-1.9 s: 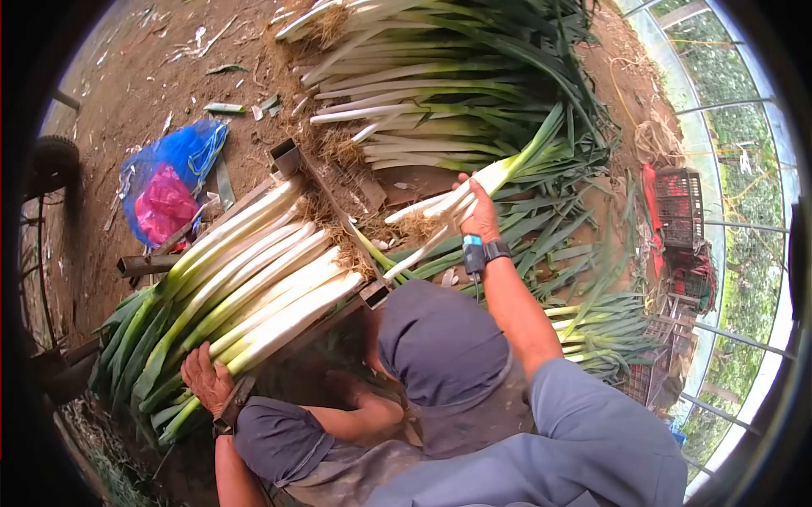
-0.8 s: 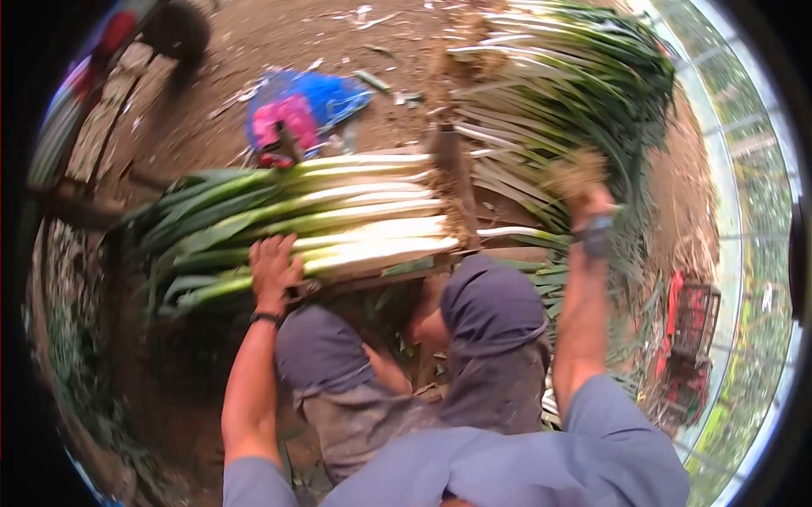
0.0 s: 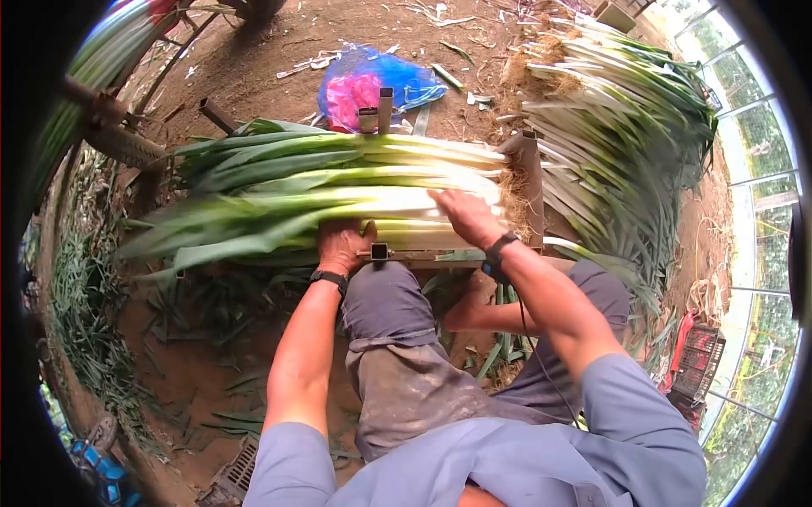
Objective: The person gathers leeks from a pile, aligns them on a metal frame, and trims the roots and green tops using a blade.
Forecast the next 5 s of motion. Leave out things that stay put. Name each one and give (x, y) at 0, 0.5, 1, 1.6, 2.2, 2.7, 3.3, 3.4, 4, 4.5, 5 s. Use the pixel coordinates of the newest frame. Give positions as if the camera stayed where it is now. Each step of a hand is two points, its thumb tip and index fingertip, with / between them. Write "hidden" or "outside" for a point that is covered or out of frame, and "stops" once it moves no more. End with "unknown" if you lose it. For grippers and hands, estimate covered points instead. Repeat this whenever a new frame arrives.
small bunch of leeks: (349, 207) (369, 197) (376, 198) (404, 212) stops
single long leek: (516, 261) (516, 261) (516, 261) (516, 261) (516, 261) (516, 261) (527, 239) (558, 245) (603, 251) (586, 252) (631, 255)
single curved leek: (590, 256) (590, 256) (590, 256) (590, 256) (590, 256) (590, 256) (590, 256) (590, 256) (590, 256) (599, 227) (639, 240)
left hand: (373, 227)/(361, 217) (367, 229)/(358, 218) (377, 210)/(374, 179) (373, 227)/(374, 197) (365, 224)/(369, 199) (358, 224)/(362, 197) (361, 221)/(362, 195) (361, 221)/(362, 195) (356, 220)/(362, 194) (362, 220)/(363, 194) (369, 220)/(371, 193)
right hand: (454, 209)/(430, 190) (486, 216)/(472, 197) (483, 230)/(477, 199) (467, 224)/(471, 208) (492, 201)/(484, 194) (551, 246)/(543, 255) (519, 246)/(522, 243) (549, 255)/(550, 247) (575, 259)/(578, 265) (549, 233)/(542, 239) (642, 244)/(634, 234)

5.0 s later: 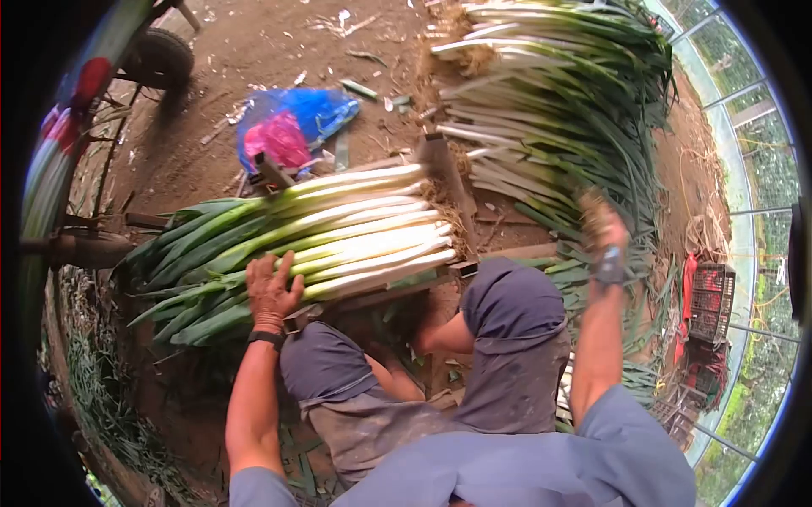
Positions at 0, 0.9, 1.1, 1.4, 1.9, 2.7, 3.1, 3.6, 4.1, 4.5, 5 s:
single long leek: (601, 228) (277, 250) (283, 250) (268, 241) (298, 240) (305, 247) (305, 247) hidden hidden hidden hidden
single curved leek: (596, 221) (280, 235) (286, 234) (267, 231) (297, 227) (304, 236) (304, 236) hidden hidden hidden hidden
left hand: (296, 278)/(289, 253) (304, 278)/(292, 256) (302, 278)/(289, 256) (270, 237)/(267, 255) (296, 265)/(289, 232) (298, 251)/(288, 238) (302, 257)/(289, 230) (309, 279)/(294, 240) stops
right hand: (613, 210)/(602, 201) (372, 225)/(353, 215) (400, 225)/(375, 209) (403, 232)/(379, 212) (407, 226)/(391, 212) (387, 244)/(386, 222) (385, 236)/(380, 218) (385, 250)/(382, 225) (530, 180)/(530, 177) (497, 146)/(498, 117) (496, 144)/(492, 126)

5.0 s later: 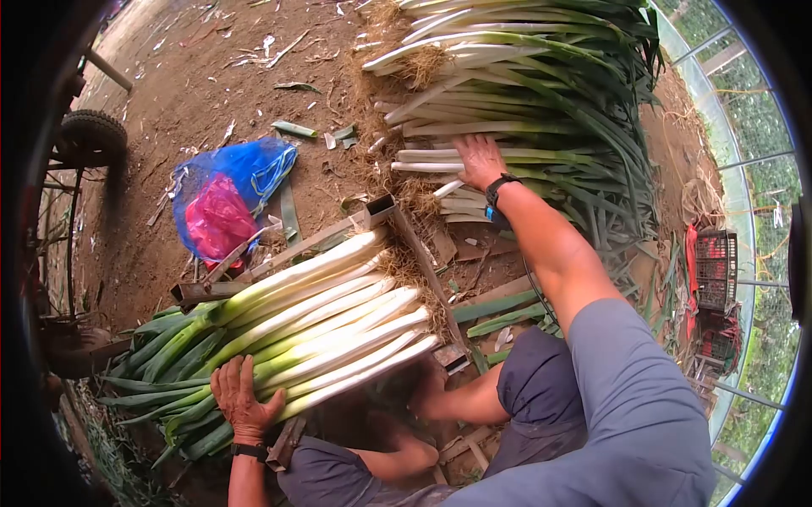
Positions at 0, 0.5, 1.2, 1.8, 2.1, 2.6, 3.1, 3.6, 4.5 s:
bunch of three leeks: (507, 158) (514, 165) (723, 210) hidden hidden (751, 429) hidden (744, 425) (739, 434)
left hand: (280, 390)/(247, 358) (280, 388)/(246, 358) (277, 389)/(246, 359) (637, 436)/(710, 366) (716, 388)/(713, 368) (707, 431)/(713, 393) (705, 439)/(699, 404) (730, 387)/(725, 336) (711, 421)/(753, 359)
right hand: (466, 168)/(458, 146) (468, 180)/(460, 163) (727, 181)/(728, 170) unknown

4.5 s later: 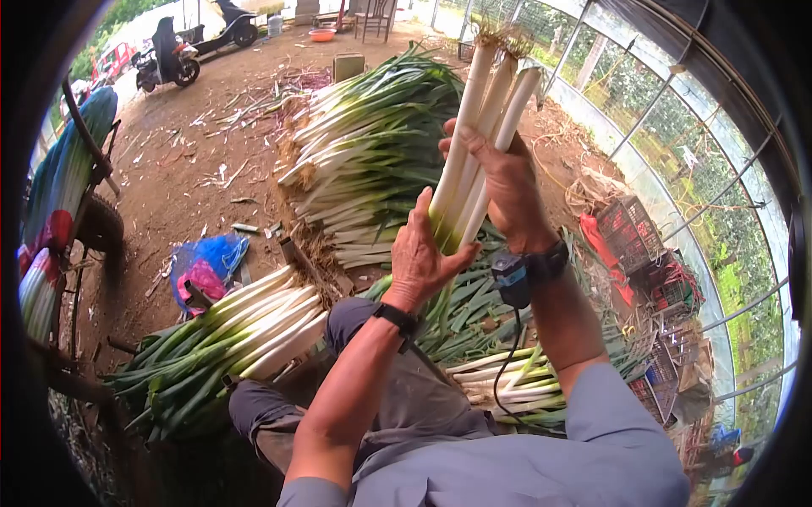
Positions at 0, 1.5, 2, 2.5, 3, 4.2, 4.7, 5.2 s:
bunch of three leeks: (457, 222) (232, 332) (244, 329) (242, 342) (232, 346) (232, 351) (237, 348) (245, 343)
left hand: (474, 251)/(423, 190) (231, 343)/(216, 317) (234, 343)/(214, 319) (236, 342)/(217, 325) (211, 340)/(204, 336) (108, 434)/(92, 419) (201, 352)/(191, 335) (231, 347)/(217, 330)
right hand: (469, 128)/(464, 115) (282, 284)/(282, 290) (287, 293)/(286, 293) (270, 303)/(271, 303) stops

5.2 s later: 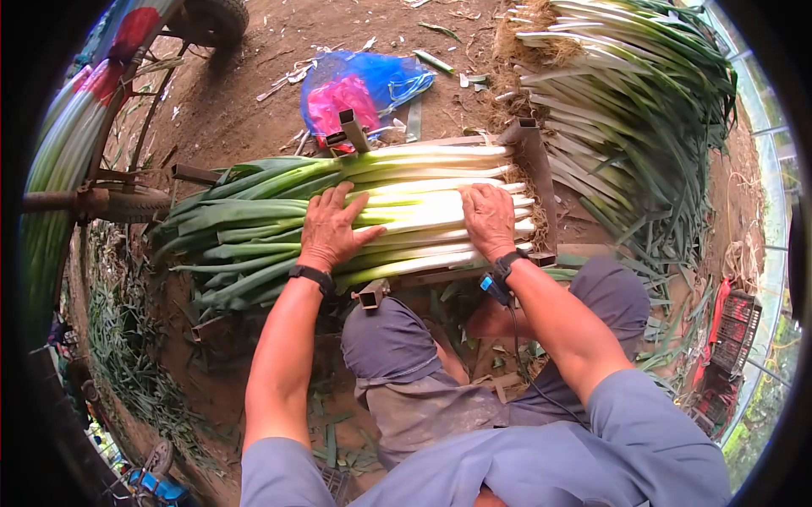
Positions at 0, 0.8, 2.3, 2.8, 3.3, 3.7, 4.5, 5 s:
thick bunch of leeks: hidden (593, 186) (593, 186) (593, 193) (604, 210) (626, 209) (625, 202) (754, 180)
right hand: (466, 199)/(464, 194) (457, 231)/(458, 205) (582, 170)/(581, 177) (558, 180)/(566, 163) (565, 200)/(561, 188) (609, 205)/(606, 190) (620, 185)/(616, 170) unknown

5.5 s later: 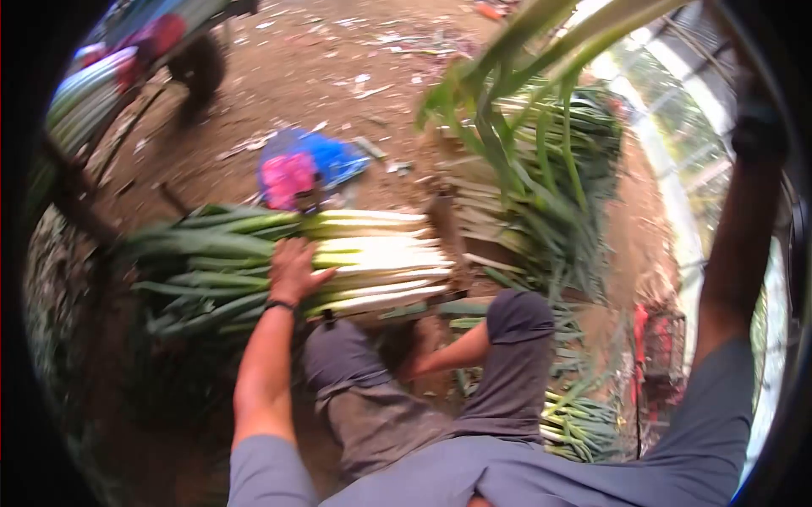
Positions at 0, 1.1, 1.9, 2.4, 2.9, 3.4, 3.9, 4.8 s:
thick bunch of leeks: (558, 44) (311, 246) (314, 231) (310, 239) (325, 236) stops
left hand: (333, 271)/(314, 245) (336, 265)/(319, 256) (280, 228)/(283, 241) (127, 239)/(107, 229) (324, 229)/(312, 207) (320, 256)/(306, 226) (341, 275)/(315, 230) (340, 246)/(311, 219)

